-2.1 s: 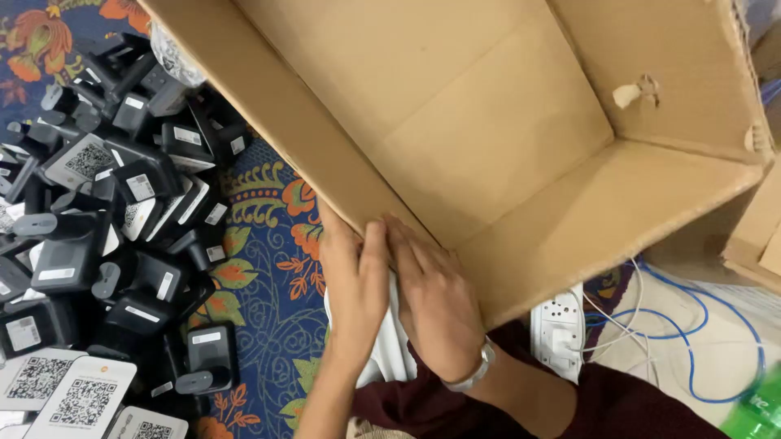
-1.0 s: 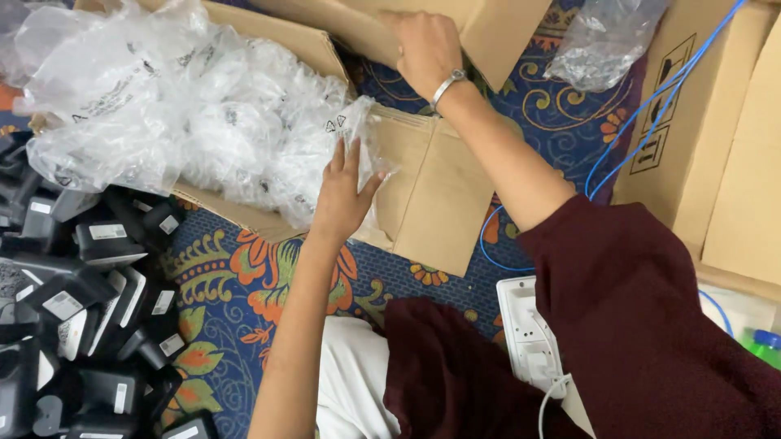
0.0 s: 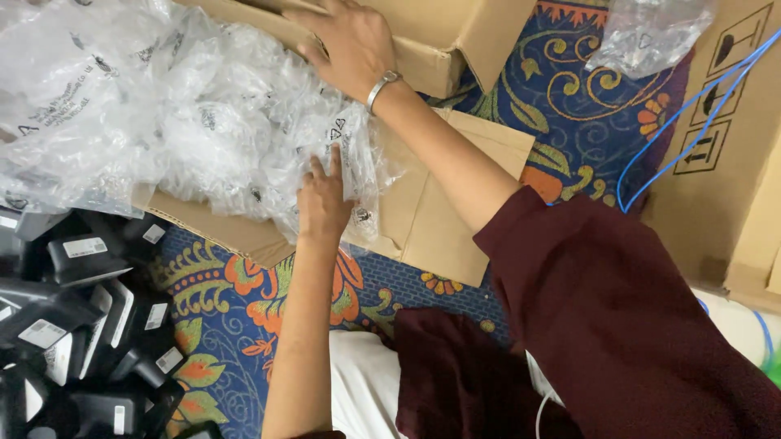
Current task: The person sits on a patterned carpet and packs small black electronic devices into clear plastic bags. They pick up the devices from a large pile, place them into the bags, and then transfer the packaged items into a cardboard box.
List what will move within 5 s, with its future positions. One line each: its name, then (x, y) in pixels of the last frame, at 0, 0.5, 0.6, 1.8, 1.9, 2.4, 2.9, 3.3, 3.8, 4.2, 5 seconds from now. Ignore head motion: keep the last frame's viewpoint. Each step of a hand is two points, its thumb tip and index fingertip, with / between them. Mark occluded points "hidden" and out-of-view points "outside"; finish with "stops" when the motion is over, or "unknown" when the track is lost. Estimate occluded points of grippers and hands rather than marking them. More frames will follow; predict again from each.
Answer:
empty cardboard box: (421, 30) (395, 18) (391, 14) (394, 117) stops
cardboard box full of plastic bags: (238, 134) (228, 138) (230, 140) (222, 162) (228, 169) (158, 406) stops
clear plastic bag: (650, 34) (650, 34) (650, 34) (650, 34) (650, 34) (473, 143) hidden outside outside outside outside
left hand: (354, 206)/(332, 143) (355, 216)/(331, 160) (352, 221)/(329, 166) (346, 247)/(315, 220) (329, 268)/(301, 244) (351, 318)/(335, 291) outside/(200, 438) outside outside outside outside
right hand: (299, 50)/(291, 9) (308, 45)/(298, 27) (306, 50)/(296, 31) (423, 197)/(425, 199) (384, 227)/(388, 229) (447, 190)/(450, 177) outside outside/(218, 416) outside/(234, 430) outside outside

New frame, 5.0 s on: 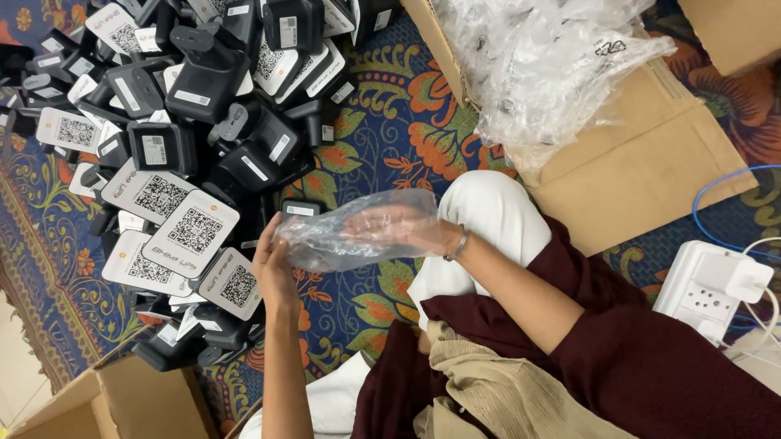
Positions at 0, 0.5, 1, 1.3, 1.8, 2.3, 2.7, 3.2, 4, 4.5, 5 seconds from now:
clear plastic bag: (354, 232) (372, 239) (349, 241) (334, 243) (325, 261) (370, 256) (368, 255) (366, 248) (342, 229) (331, 221) (333, 214)
black device with white QR code face: (299, 215) (299, 215) (299, 215) (299, 215) (299, 215) (299, 215) (299, 215) (299, 215) (299, 215) (312, 198) (323, 203)
left hand: (283, 239)/(277, 213) (294, 214)/(318, 209) (260, 214)/(271, 233) (263, 224)/(249, 229) (377, 238)/(355, 225) (344, 244)/(345, 234) (364, 237)/(339, 223) (350, 254)/(339, 222) (344, 255)/(332, 222) (337, 253)/(325, 221) (335, 252)/(323, 220)
right hand: (375, 232)/(349, 223) (379, 237)/(349, 207) (380, 253)/(341, 217) (371, 238)/(360, 195) (376, 259)/(353, 222) (372, 261)/(351, 223) (375, 272)/(347, 218) (376, 246)/(353, 214) (370, 187)/(364, 182) (332, 194)/(297, 177) (327, 198)/(320, 190)

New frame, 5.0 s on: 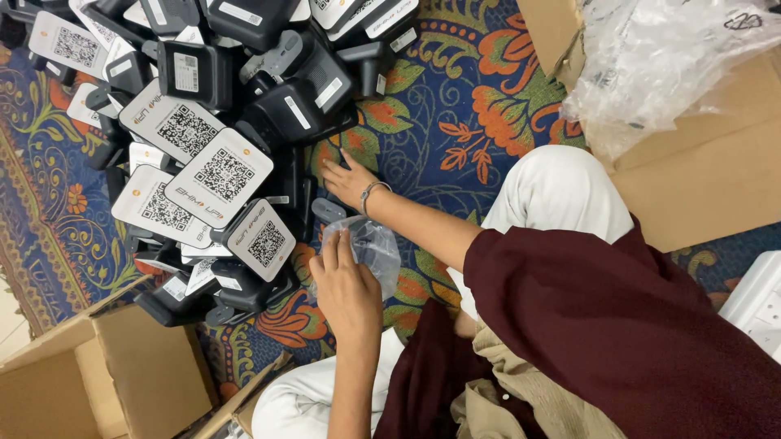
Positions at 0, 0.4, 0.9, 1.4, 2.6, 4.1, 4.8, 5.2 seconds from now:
clear plastic bag: (369, 252) (376, 260) (378, 238) (402, 219) (359, 206) (416, 225) (410, 219) (425, 211)
black device with white QR code face: (334, 198) (369, 205) (412, 196) (427, 167) (415, 184) (418, 215) (421, 216) (426, 215)
left hand: (354, 267)/(341, 230) (351, 273)/(339, 237) (354, 259)/(339, 208) (368, 245)/(380, 208) (342, 215)/(339, 165) (392, 231)/(391, 174) (374, 195)/(400, 168) (393, 208)/(404, 174)
right hand: (337, 190)/(330, 180) (392, 210)/(377, 181) (418, 228)/(435, 189) (428, 161)/(442, 143) (442, 137)/(424, 150) (399, 218)/(408, 220) (400, 266)/(419, 237) (401, 269)/(414, 242)

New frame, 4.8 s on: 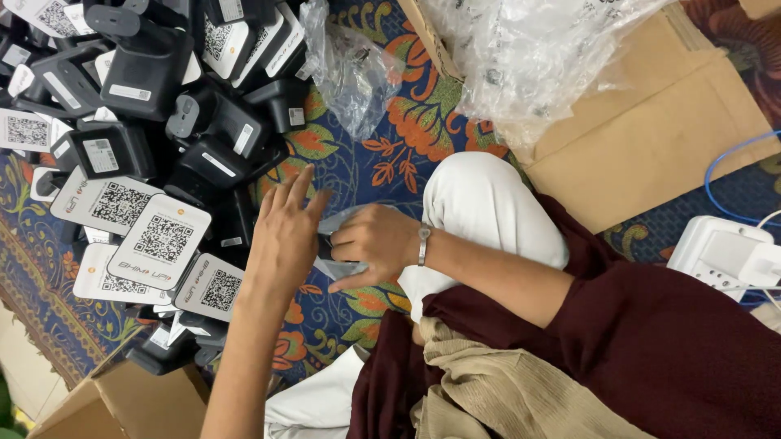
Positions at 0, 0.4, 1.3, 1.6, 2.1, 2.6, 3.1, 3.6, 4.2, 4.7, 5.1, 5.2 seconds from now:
clear plastic bag: (342, 244) (357, 231) (327, 217) (325, 209) (322, 201) (327, 201) (336, 222) (343, 229) (352, 242) (337, 270) (300, 307) (275, 334)
black device with white QR code face: (339, 244) (345, 242) (338, 235) (348, 230) (345, 221) (345, 220) (347, 231) (348, 235) (351, 242) (337, 270) (302, 306) (279, 331)
left hand: (304, 226)/(326, 197) (325, 235)/(330, 202) (273, 219)/(297, 195) (268, 210)/(291, 185) (250, 185)/(251, 153) (299, 238)/(293, 199) (305, 203)/(316, 212) (326, 217)/(327, 197) (337, 256)/(343, 229) (336, 258)/(317, 245) (284, 304)/(294, 305) (260, 335)/(277, 327)
right hand: (336, 291)/(353, 260) (336, 293)/(348, 265) (331, 265)/(340, 254) (329, 243)/(342, 232) (336, 188)/(355, 189) (383, 223)/(359, 168) (349, 235)/(335, 219) (335, 223)/(333, 209) (344, 204)/(353, 182) (350, 204)/(362, 193) (356, 241)/(364, 225) (347, 277)/(352, 254)

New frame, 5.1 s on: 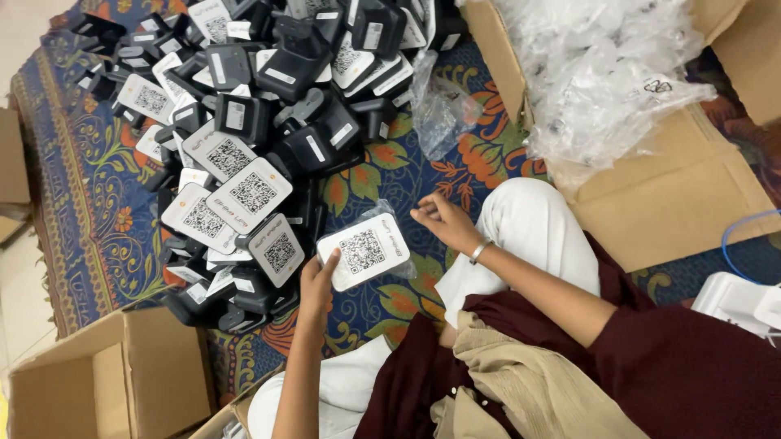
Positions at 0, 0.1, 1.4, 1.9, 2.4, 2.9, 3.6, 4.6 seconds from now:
clear plastic bag: (369, 244) (347, 257) outside outside outside hidden hidden hidden
black device with white QR code face: (364, 250) (343, 262) outside outside outside hidden hidden hidden
clear plastic bag: (442, 112) (442, 112) (442, 112) (442, 112) (442, 112) (442, 112) (417, 181) (392, 235)
left hand: (339, 253)/(343, 259) (315, 271)/(327, 272) outside outside (270, 357)/(253, 339) (411, 227)/(411, 207) (408, 233)/(412, 210) (346, 181)/(353, 189)
right hand: (414, 215)/(422, 205) (403, 239)/(406, 227) outside outside (291, 354)/(272, 342) (427, 212)/(424, 202) (414, 200)/(406, 177) (374, 252)/(368, 209)

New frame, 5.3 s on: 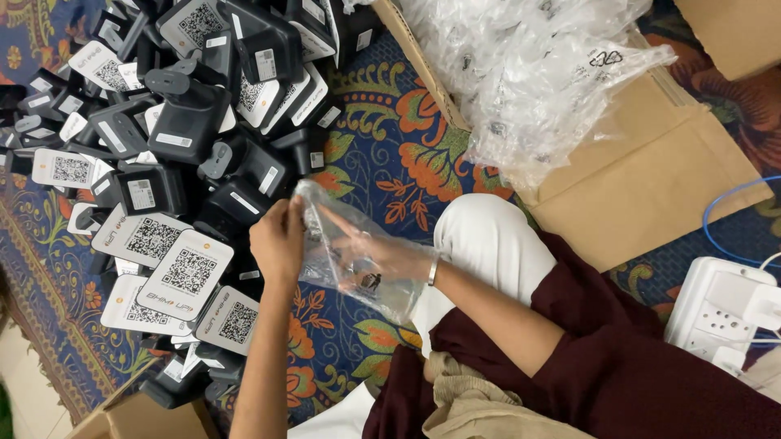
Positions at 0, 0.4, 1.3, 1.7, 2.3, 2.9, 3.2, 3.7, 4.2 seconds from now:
clear plastic bag: (360, 259) (302, 231) (338, 227) (320, 223) (323, 238) (315, 246) (319, 243) (331, 230) (330, 221)
black device with white QR code face: (304, 149) (304, 149) (304, 149) (308, 139) (328, 139) (358, 156) (354, 160) stops
left hand: (293, 197)/(294, 211) (223, 223)/(228, 242) (310, 231)/(317, 223) (305, 231)/(307, 209) (293, 239)/(293, 214) (285, 242)/(284, 221) (290, 241)/(289, 220) (296, 231)/(295, 209) (289, 227)/(286, 202)
right hand: (342, 290)/(326, 209) (358, 226)/(366, 172) (368, 169)/(366, 166) (305, 154)/(286, 122) (339, 141)/(336, 134) (389, 145)/(403, 138) (377, 154)/(377, 171) (369, 147)/(355, 181) (360, 161)/(349, 174)

